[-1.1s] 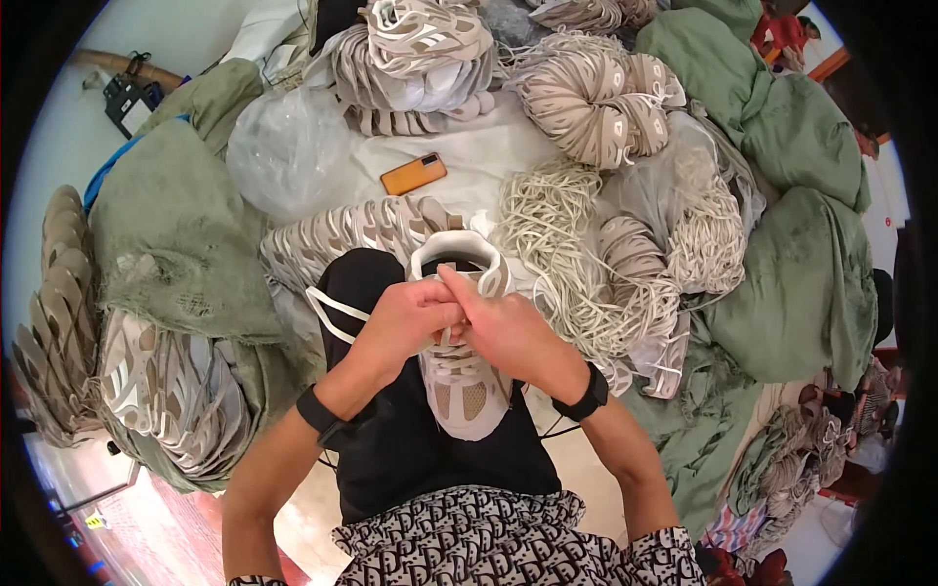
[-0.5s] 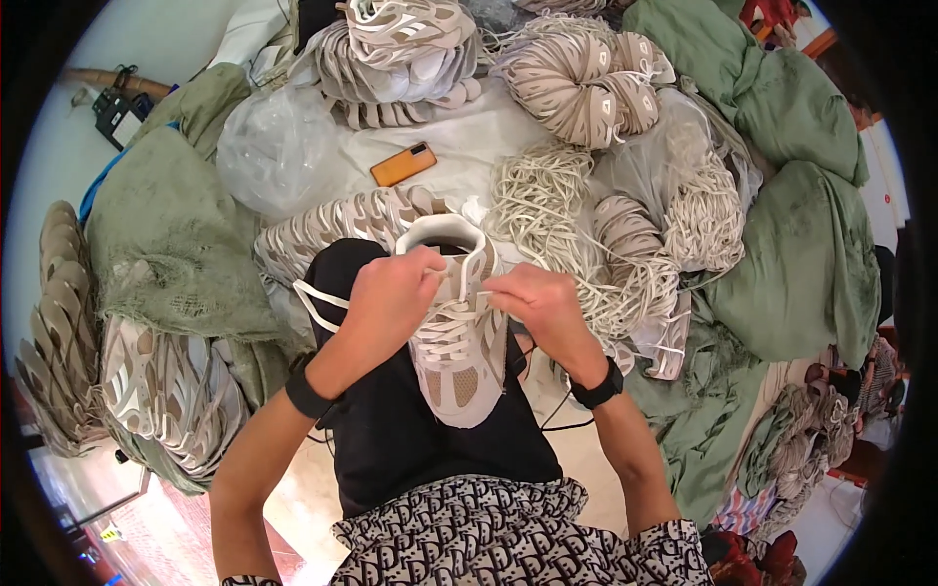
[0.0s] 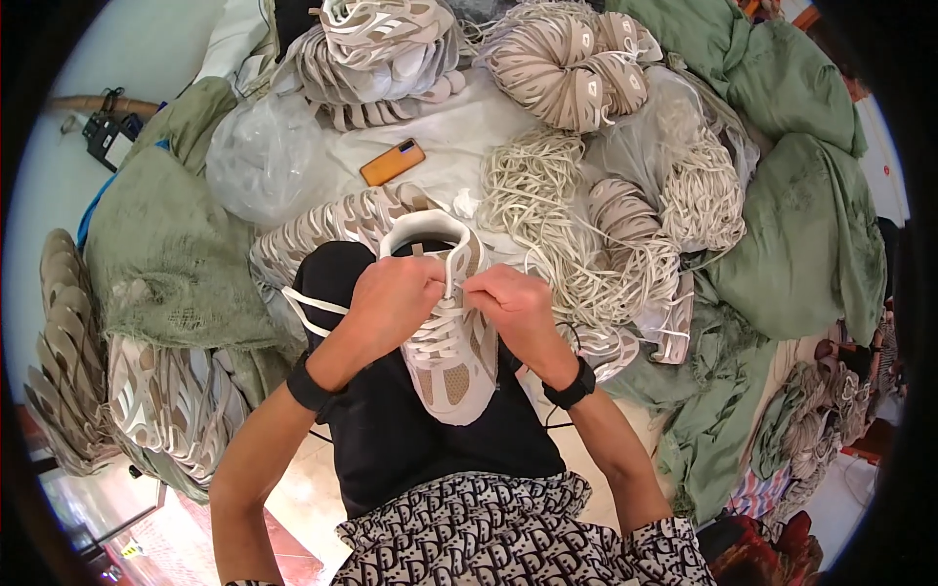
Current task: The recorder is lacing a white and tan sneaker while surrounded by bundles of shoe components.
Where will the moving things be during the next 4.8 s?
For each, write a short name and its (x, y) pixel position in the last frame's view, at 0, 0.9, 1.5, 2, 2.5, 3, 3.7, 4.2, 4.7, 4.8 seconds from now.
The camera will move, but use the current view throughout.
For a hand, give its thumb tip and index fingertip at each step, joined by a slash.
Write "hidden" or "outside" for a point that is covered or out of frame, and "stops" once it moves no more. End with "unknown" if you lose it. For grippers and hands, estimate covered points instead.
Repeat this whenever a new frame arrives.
white and tan sneaker: (444, 319) (436, 326) (429, 334) (431, 327) (429, 335) (433, 319) stops
cream flat shoelace: (438, 319) (432, 320) (424, 328) (427, 323) (421, 324) (393, 306) (429, 289) (428, 290) (435, 287) (426, 305)
left hand: (435, 283)/(443, 284) (428, 291)/(430, 297) (422, 286)/(426, 287) (429, 283)/(432, 286) (414, 290)/(404, 294) (382, 276)/(395, 280) (166, 262)/(167, 249) (142, 226)/(150, 207) (352, 256)/(354, 250) (380, 274)/(380, 265)
right hand: (472, 296)/(470, 288) (457, 295)/(461, 290) (437, 303)/(444, 297) (445, 289)/(429, 245) (442, 292)/(428, 261) (390, 335)/(386, 314) (661, 185)/(651, 184) (745, 170)/(731, 159) (532, 247)/(523, 238) (441, 285)/(440, 279)

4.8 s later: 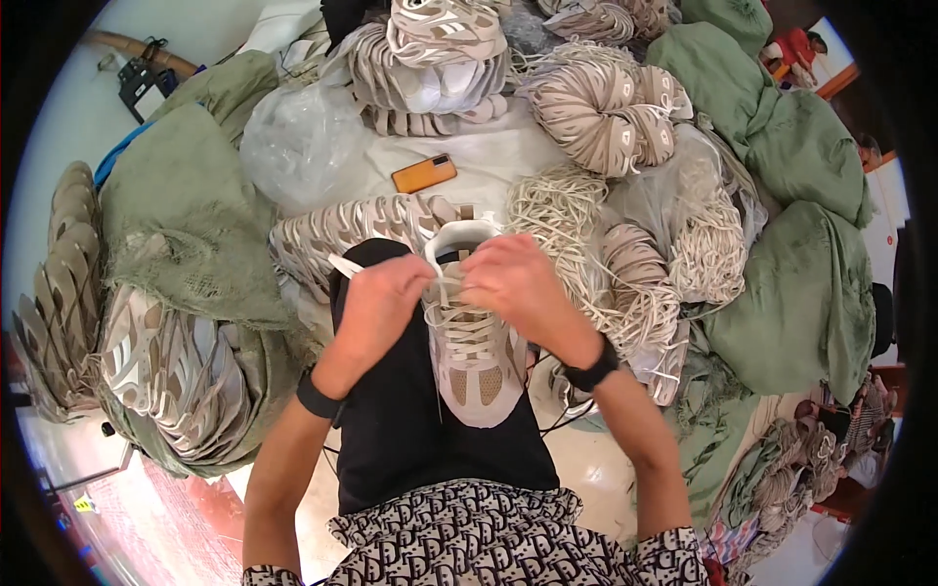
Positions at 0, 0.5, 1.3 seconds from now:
left hand: (423, 278)/(424, 269) (416, 284)/(414, 285) (405, 283)/(401, 282)
right hand: (482, 298)/(481, 292) (468, 331)/(473, 324) (472, 300)/(479, 299)

